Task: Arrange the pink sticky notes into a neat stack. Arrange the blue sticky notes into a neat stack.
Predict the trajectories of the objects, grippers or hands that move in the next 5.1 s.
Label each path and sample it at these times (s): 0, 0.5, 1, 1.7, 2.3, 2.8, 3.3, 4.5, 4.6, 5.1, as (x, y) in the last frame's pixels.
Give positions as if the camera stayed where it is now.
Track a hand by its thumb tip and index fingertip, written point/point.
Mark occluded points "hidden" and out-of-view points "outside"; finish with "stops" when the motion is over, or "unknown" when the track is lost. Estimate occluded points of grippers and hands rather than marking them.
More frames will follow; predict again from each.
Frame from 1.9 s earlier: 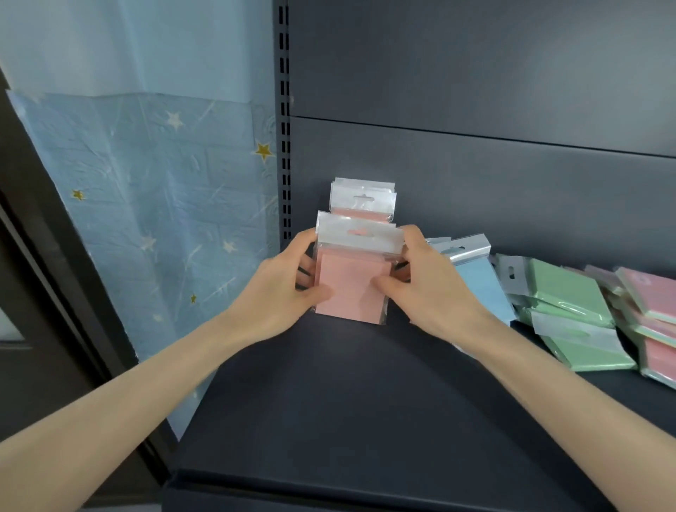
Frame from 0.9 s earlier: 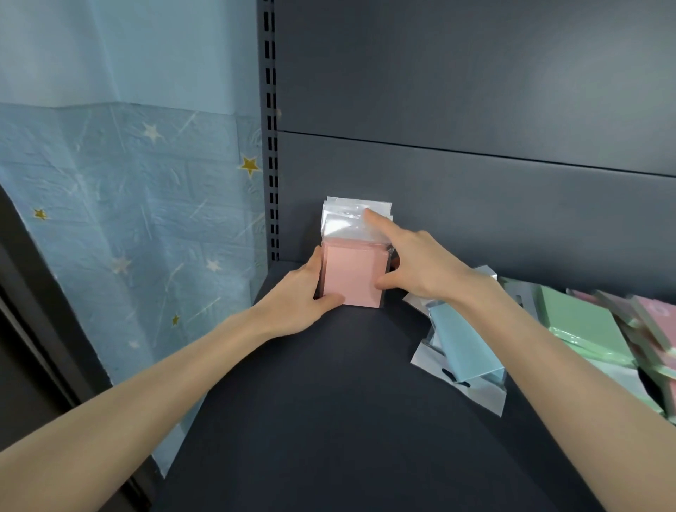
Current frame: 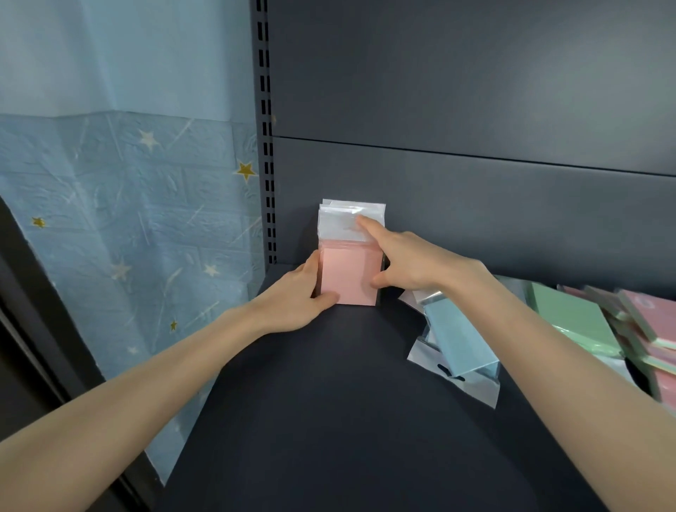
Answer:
pale pink sticky note packs with white header: (350, 262) (351, 265) (375, 262) stops
blue sticky note pack with white header: (458, 331) (458, 331) (527, 336) (525, 350) (540, 288) (539, 276) (504, 260) (440, 255) (439, 255) (456, 260)
blue sticky note pack with white header: hidden hidden hidden hidden (449, 323) (452, 296) (453, 254) hidden hidden hidden
left hand: (338, 290)/(335, 246) (327, 263)/(318, 269) (456, 333)/(448, 310) (455, 328)/(448, 299) (474, 287)/(450, 269) (438, 301)/(441, 275) (466, 274)/(469, 252) (420, 262)/(414, 257) (420, 262)/(414, 260) (471, 311)/(433, 289)
right hand: (370, 277)/(357, 209) (403, 255)/(398, 210) (482, 317)/(475, 284) (477, 337)/(497, 318) (502, 285)/(499, 267) (517, 272)/(511, 256) (490, 260)/(481, 244) (446, 260)/(447, 250) (443, 259)/(455, 258) (483, 299)/(477, 273)

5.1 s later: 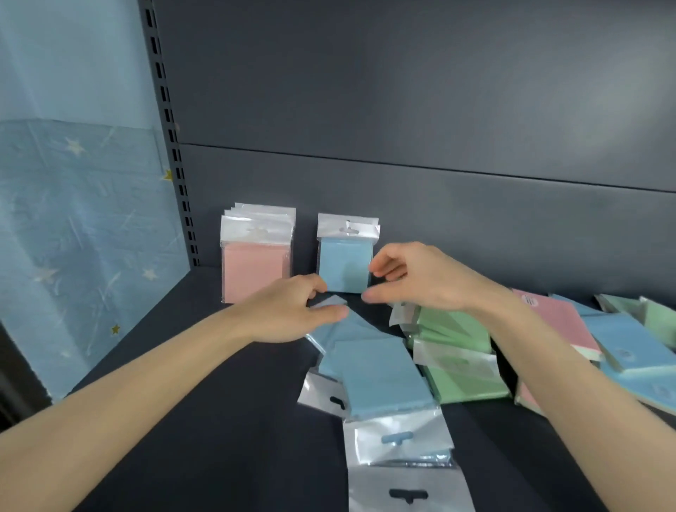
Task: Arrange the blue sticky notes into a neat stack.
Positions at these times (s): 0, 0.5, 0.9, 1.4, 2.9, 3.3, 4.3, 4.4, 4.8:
blue sticky note pack with white header: (383, 385) (372, 381) (364, 348) (368, 275) (344, 264) (342, 264) (333, 264) stops
blue sticky note pack with white header: (340, 328) (322, 327) (314, 313) (292, 296) hidden hidden hidden hidden hidden
blue sticky note pack with white header: (330, 367) (330, 367) (330, 367) (330, 367) (330, 367) (330, 367) (371, 305) (383, 301) (389, 293)
blue sticky note pack with white header: (407, 464) (407, 464) (407, 464) (407, 464) (407, 464) (407, 464) (407, 464) (407, 464) (352, 399)
left hand: (351, 308)/(332, 288) (337, 357)/(321, 302) (317, 335)/(316, 306) (289, 264)/(290, 265) (323, 277)/(318, 252) (327, 282)/(316, 262) (347, 308)/(322, 265) (385, 356)/(362, 317) (344, 395)/(347, 341)
right hand: (361, 296)/(367, 272) (363, 388)/(353, 339) (356, 357)/(363, 308) (379, 273)/(392, 242) (366, 265)/(375, 247) (365, 267)/(381, 249) (374, 294)/(380, 282) (386, 290)/(394, 281) (395, 287)/(408, 262)

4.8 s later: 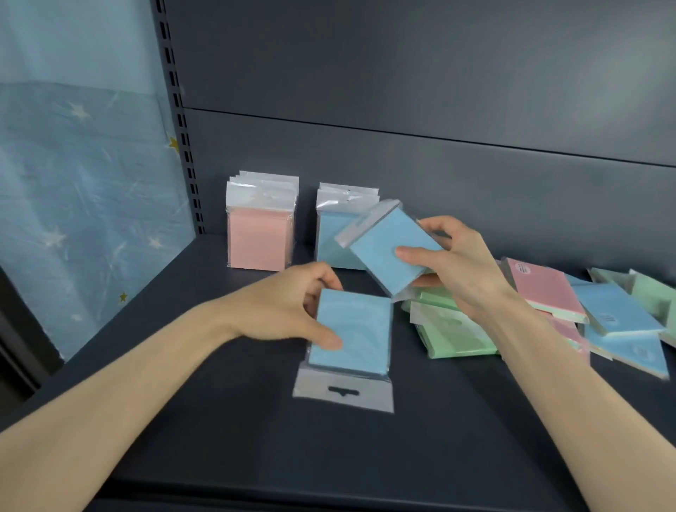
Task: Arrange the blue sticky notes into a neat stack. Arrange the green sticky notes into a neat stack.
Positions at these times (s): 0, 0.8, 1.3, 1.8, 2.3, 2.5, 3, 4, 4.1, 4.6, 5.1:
blue sticky note pack with white header: (389, 248) (376, 240) (339, 260) (345, 239) stops
blue sticky note pack with white header: (352, 341) (324, 232) hidden hidden hidden hidden hidden hidden hidden hidden hidden
green sticky note pack with white header: hidden (463, 277) (463, 277) (463, 277) hidden hidden hidden (466, 279) (481, 269) (531, 241) (521, 244)
green sticky note pack with white header: hidden hidden hidden hidden hidden hidden hidden (445, 312) (445, 312) (454, 294) (451, 324)
left hand: (344, 346)/(347, 299) (318, 247)/(319, 236) (318, 271)/(315, 261) (324, 253)/(316, 215) (329, 259)/(320, 220) (326, 258)/(321, 224) (323, 260)/(316, 238) (439, 281)/(410, 257) (458, 291)/(420, 260) (448, 275)/(422, 247) (440, 289)/(430, 274)
right hand: (394, 250)/(407, 228) (385, 235)/(387, 229) (359, 253)/(363, 229) (367, 243)/(377, 216) (368, 251)/(362, 185) (361, 250)/(351, 193) (363, 246)/(351, 191) (440, 277)/(438, 239) (451, 266)/(449, 241) (497, 230)/(519, 225) (495, 229)/(506, 222)

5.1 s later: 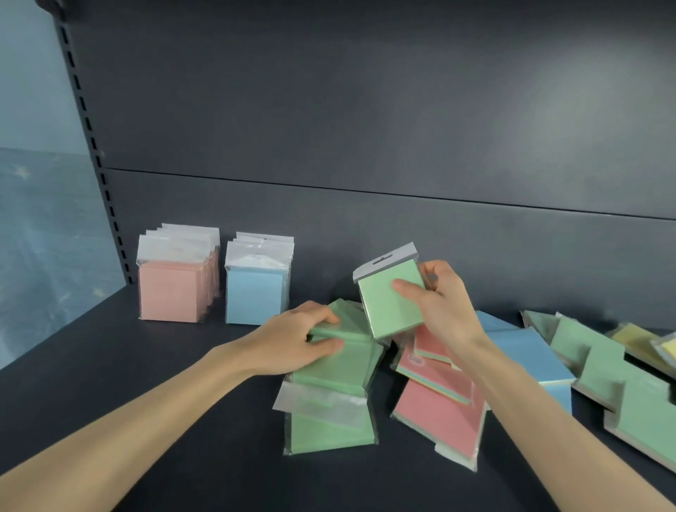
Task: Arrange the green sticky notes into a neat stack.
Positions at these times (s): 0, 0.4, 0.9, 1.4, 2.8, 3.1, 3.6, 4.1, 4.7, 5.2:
green sticky note pack with white header: (392, 295) (369, 302) (345, 276) (353, 258) (338, 264) (331, 262) (328, 265) (313, 266) stops
green sticky note pack with white header: (346, 319) (329, 322) (344, 329) hidden hidden hidden hidden hidden hidden hidden
green sticky note pack with white header: hidden hidden hidden (340, 311) (340, 311) (340, 311) (340, 311) (335, 324) (320, 313) (316, 291)
green sticky note pack with white header: hidden hidden hidden (351, 340) (351, 340) (351, 340) (351, 340) (351, 340) (351, 340) (324, 346)
left hand: (343, 339)/(342, 322) (334, 329)/(328, 296) (336, 286)/(333, 283) (339, 277)/(323, 229) (323, 288)/(323, 272) (324, 287)/(328, 267) (354, 309)/(330, 292) (352, 343)/(325, 302) (328, 337)/(324, 293) (315, 307)/(316, 290)
right hand: (394, 277)/(407, 268) (380, 288)/(381, 284) (363, 269)/(365, 254) (364, 269)/(363, 262) (363, 280)/(379, 276) (358, 280)/(361, 271) (361, 278)/(380, 279) (356, 294)/(344, 276) (343, 294)/(345, 279) (344, 306)/(351, 280)

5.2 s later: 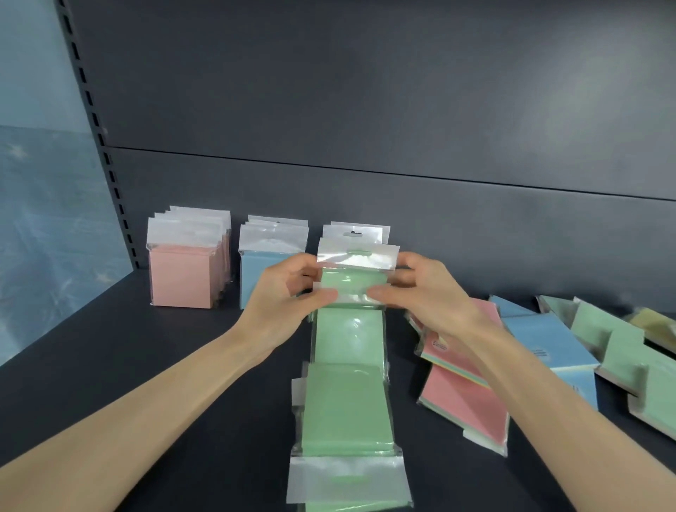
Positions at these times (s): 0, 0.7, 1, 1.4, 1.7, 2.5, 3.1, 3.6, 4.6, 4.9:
green sticky note pack with white header: (354, 277) (353, 262) hidden hidden hidden hidden hidden hidden hidden hidden
green sticky note pack with white header: (350, 333) (347, 307) (351, 295) (354, 275) (355, 271) (358, 272) (355, 255) stops
green sticky note pack with white header: (346, 420) (346, 420) (346, 420) (346, 420) (346, 420) (346, 420) (343, 419) (340, 323) (367, 323) (370, 322)
green sticky note pack with white header: (354, 507) (354, 507) (354, 507) (354, 507) (354, 507) (354, 507) (354, 507) (354, 507) (330, 413) (317, 399)
left hand: (337, 294)/(338, 275) (333, 312)/(329, 288) (338, 303)/(332, 282) (334, 290)/(331, 256) (339, 290)/(332, 262) (345, 286)/(331, 276) (344, 436)/(357, 354) (331, 323)/(323, 299) (327, 414)/(316, 376) (318, 400)/(321, 320)
right hand: (367, 292)/(372, 266) (365, 276)/(368, 286) (369, 302)/(371, 273) (371, 278)/(372, 249) (375, 275)/(381, 243) (376, 275)/(389, 253) (355, 373)/(348, 335) (351, 346)/(359, 287) (375, 316)/(372, 291) (378, 312)/(374, 290)

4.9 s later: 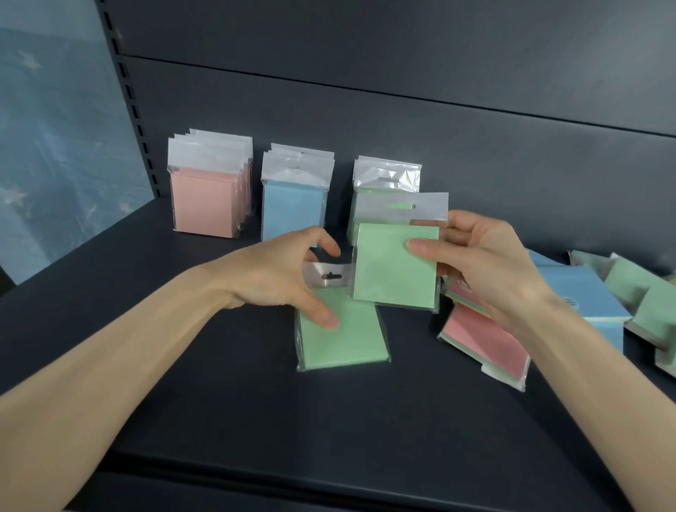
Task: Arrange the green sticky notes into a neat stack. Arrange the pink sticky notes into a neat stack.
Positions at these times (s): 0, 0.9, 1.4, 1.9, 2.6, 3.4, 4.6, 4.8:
green sticky note pack with white header: (397, 255) (352, 262) (384, 227) (383, 220) (382, 217) (392, 215) stops
bright pink sticky note pad with round label: (508, 256) (508, 256) (508, 256) (508, 256) (508, 256) (508, 256) (644, 211) (622, 220)
bright pink sticky note pad with round label: hidden hidden (447, 259) (447, 259) (447, 259) (447, 259) (501, 259) (494, 268)
left hand: (341, 325)/(345, 253) (335, 277)/(332, 255) (367, 232)/(361, 187) (365, 235)/(346, 179) (366, 237)/(358, 199) (400, 216)/(393, 185) (494, 258)/(476, 237) (489, 267)/(472, 246)
right hand: (408, 245)/(405, 223) (382, 271)/(394, 219) (419, 223)/(420, 186) (408, 234)/(412, 178) (411, 227)/(397, 157) (456, 217)/(462, 184) (543, 211)/(552, 192) (532, 216)/(536, 202)

